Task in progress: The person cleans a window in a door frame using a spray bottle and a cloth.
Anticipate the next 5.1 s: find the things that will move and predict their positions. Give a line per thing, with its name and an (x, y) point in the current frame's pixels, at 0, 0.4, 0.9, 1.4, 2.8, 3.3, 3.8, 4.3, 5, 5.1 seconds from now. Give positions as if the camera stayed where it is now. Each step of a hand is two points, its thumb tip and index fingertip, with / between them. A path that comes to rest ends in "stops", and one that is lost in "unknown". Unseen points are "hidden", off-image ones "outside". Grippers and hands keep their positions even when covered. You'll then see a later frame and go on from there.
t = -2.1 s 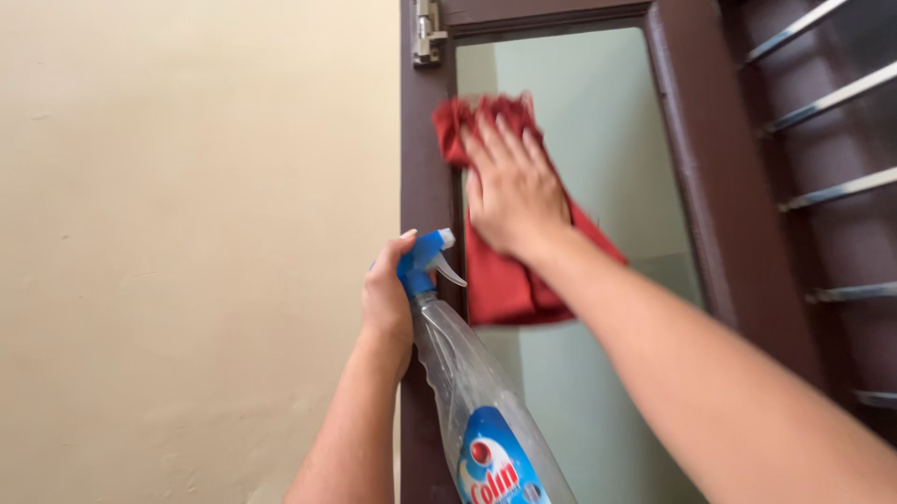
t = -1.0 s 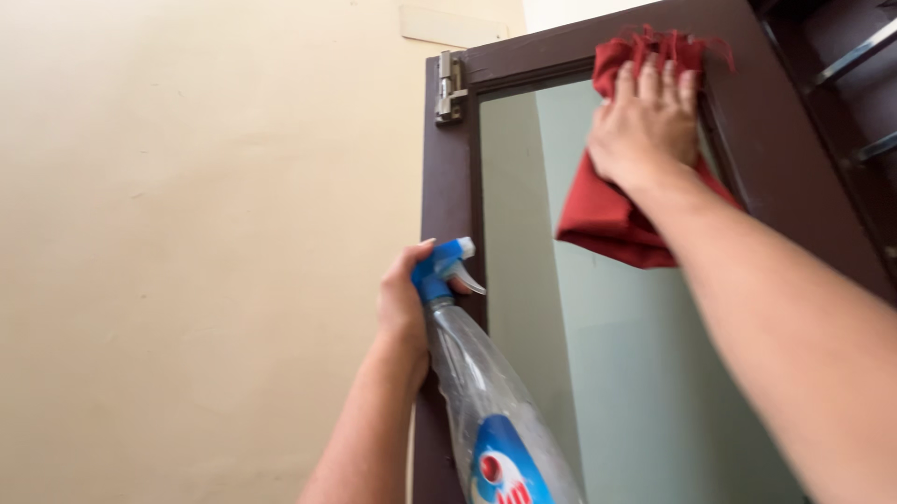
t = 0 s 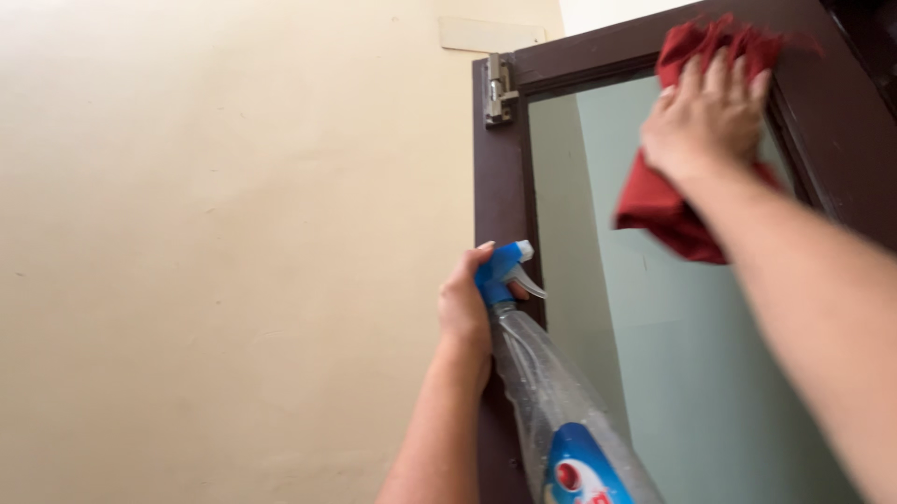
clear Colin spray bottle with blue trigger: (563, 423) (561, 427) (561, 428) (575, 437) (555, 428) (580, 447) (588, 460) (564, 457) outside outside
red cloth: (704, 146) (581, 192) (728, 187) (790, 325) (586, 196) (664, 423) (803, 334) (654, 310) (766, 371) (736, 328)
left hand: (483, 246)/(511, 266) (486, 248)/(513, 280) (483, 252)/(510, 290) (488, 254)/(516, 284) (487, 248)/(514, 275) (491, 255)/(510, 257) (498, 266)/(515, 282) (490, 257)/(519, 285) (486, 392)/(516, 433) (480, 393)/(512, 424)
right hand: (666, 86)/(696, 48) (538, 141)/(548, 111) (685, 133)/(709, 85) (724, 262)/(744, 200) (519, 153)/(541, 118) (580, 377)/(564, 313) (747, 260)/(754, 200) (583, 266)/(568, 212) (698, 318)/(692, 254) (679, 274)/(679, 218)

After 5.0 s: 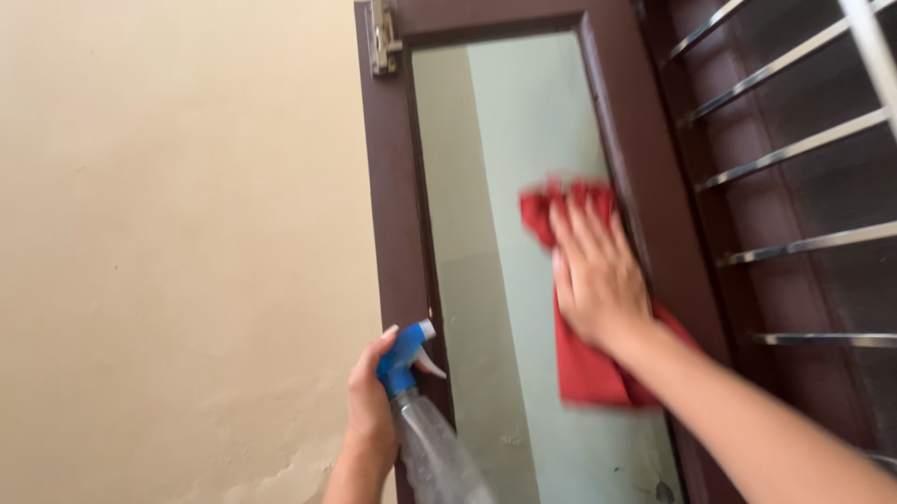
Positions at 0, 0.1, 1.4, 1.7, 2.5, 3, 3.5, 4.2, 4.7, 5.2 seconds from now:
clear Colin spray bottle with blue trigger: (446, 469) (451, 465) outside outside outside outside outside outside outside outside
red cloth: (597, 297) (582, 266) (585, 294) (541, 452) (560, 321) outside (570, 355) outside (623, 331) outside
left hand: (389, 331)/(415, 360) (384, 332)/(412, 353) (431, 469)/(444, 492) (425, 479)/(443, 495) (416, 482)/(431, 481) (416, 485)/(431, 481) (424, 493)/(440, 494) (423, 493)/outside stops
right hand: (556, 259)/(555, 207) (545, 223)/(548, 175) (548, 266)/(540, 218) (493, 436)/(473, 392) (519, 297)/(509, 250) outside (548, 329)/(543, 285) outside (596, 300)/(604, 254) outside

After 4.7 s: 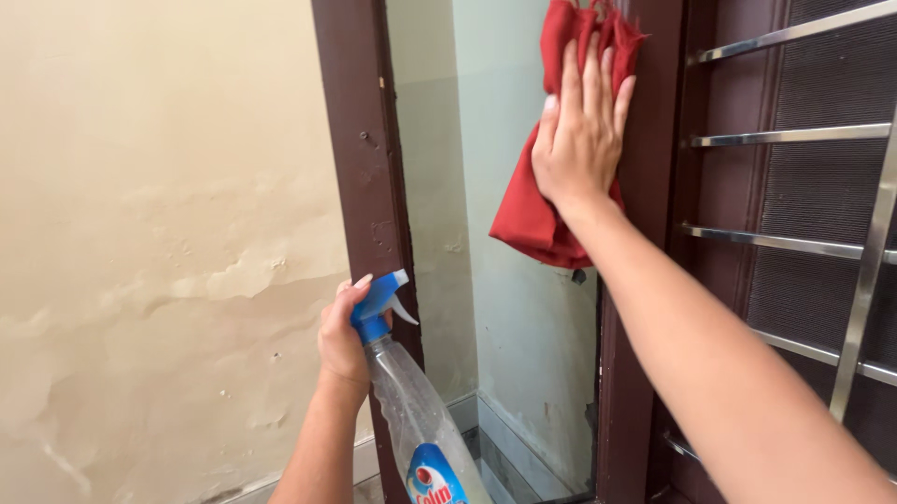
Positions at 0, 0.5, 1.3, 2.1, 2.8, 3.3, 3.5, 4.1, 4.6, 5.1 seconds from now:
clear Colin spray bottle with blue trigger: (416, 423) (423, 430) (437, 435) (416, 452) outside outside outside outside (386, 452) (384, 445)
red cloth: (572, 140) (579, 369) (482, 197) (567, 411) (624, 385) (638, 385) (646, 385) (522, 243) (514, 423) (440, 234)
left hand: (358, 284)/(377, 292) (362, 282)/(378, 291) (362, 284)/(383, 292) (361, 282)/(381, 295) (399, 388)/(394, 394) (464, 380)/(452, 400) (463, 377)/(455, 400) (367, 335)/(331, 290) (349, 304)/(368, 318) (343, 302)/(362, 321)
right hand: (552, 102)/(574, 46) (564, 344)/(590, 307) (455, 145)/(469, 91) (548, 392)/(537, 365) (620, 346)/(614, 291) (636, 337)/(640, 280) (644, 338)/(650, 279) (514, 204)/(518, 145) (482, 435)/(446, 406) (411, 218)/(410, 170)

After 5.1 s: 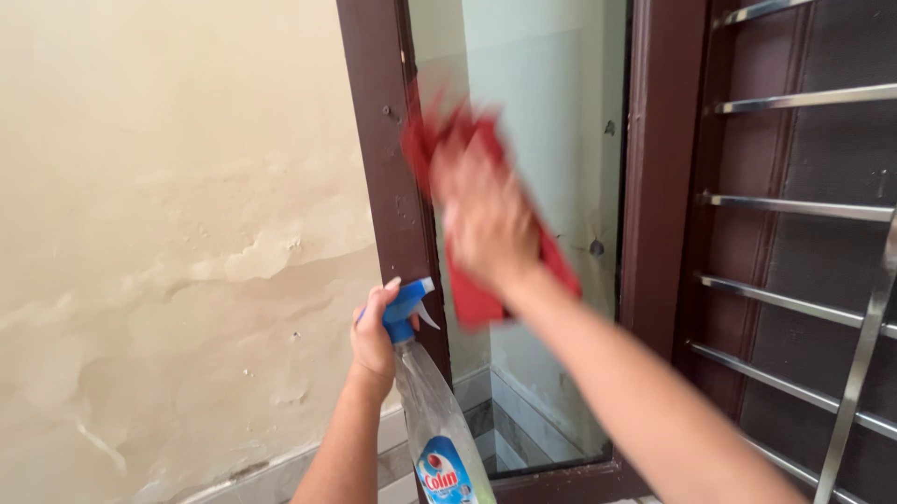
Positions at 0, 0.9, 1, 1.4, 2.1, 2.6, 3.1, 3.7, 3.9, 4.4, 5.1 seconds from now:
red cloth: (482, 217) (522, 213) (495, 259) (563, 464) (497, 307) (597, 442) (596, 222) (559, 423) (512, 441) (597, 354) (481, 298)
left hand: (388, 285)/(405, 302) (382, 285)/(402, 298) (380, 283)/(402, 297) (379, 280)/(404, 290) (381, 280)/(404, 299) (384, 279)/(408, 301) (378, 278)/(402, 290) (373, 281)/(398, 285) (373, 278)/(397, 289) (384, 274)/(408, 284) (374, 279)/(399, 282)
right hand: (453, 202)/(452, 154) (491, 201)/(494, 143) (465, 247)/(453, 198) (524, 479)/(498, 469) (465, 293)/(456, 257) (573, 427)/(542, 414) (558, 200)/(602, 150) (527, 409)/(548, 374) (485, 440)/(479, 404) (578, 338)/(562, 311) (446, 305)/(441, 261)

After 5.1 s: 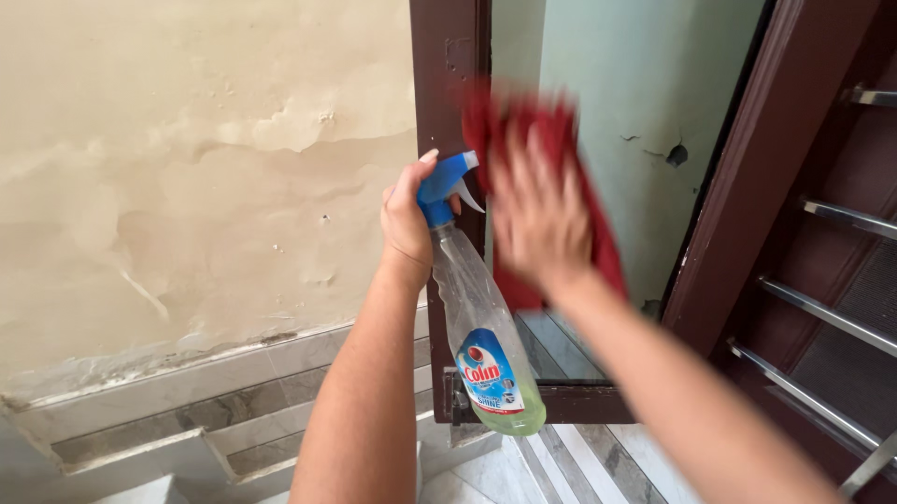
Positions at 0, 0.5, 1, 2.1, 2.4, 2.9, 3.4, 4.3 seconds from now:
clear Colin spray bottle with blue trigger: (475, 312) (478, 308) (477, 306) (480, 310) (479, 309) (487, 311) (465, 274) (431, 216)
red cloth: (538, 199) (603, 310) (588, 61) (587, 79) (527, 231) (655, 300) (714, 46) outside
left hand: (423, 159)/(448, 168) (422, 153)/(452, 168) (423, 150)/(450, 170) (426, 156)/(452, 180) (424, 154)/(452, 173) (430, 151)/(458, 170) (457, 91)/(462, 111) (443, 9)/(459, 56)
right hand: (496, 202)/(499, 150) (590, 300)/(564, 279) outside (570, 11)/outside (494, 242)/(497, 196) (627, 290)/(634, 251) outside outside

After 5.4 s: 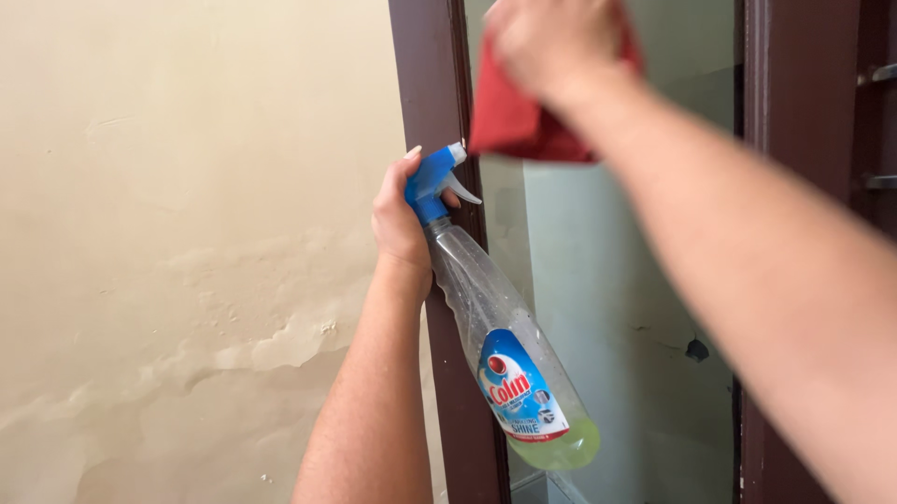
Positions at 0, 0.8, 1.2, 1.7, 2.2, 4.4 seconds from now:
clear Colin spray bottle with blue trigger: (498, 325) (458, 331) (508, 248) (513, 230) (491, 249) (491, 196)
red cloth: (544, 84) (660, 279) (607, 86) (615, 305) (541, 52) hidden
left hand: (409, 154)/(436, 170) (438, 116)/(462, 155) (414, 39)/(446, 74) (411, 34)/(440, 62) (410, 46)/(433, 66) outside/(436, 17)
right hand: (492, 28)/(498, 15) (631, 267)/(591, 221) (567, 64)/outside (542, 298)/(523, 252) (484, 15)/outside unknown

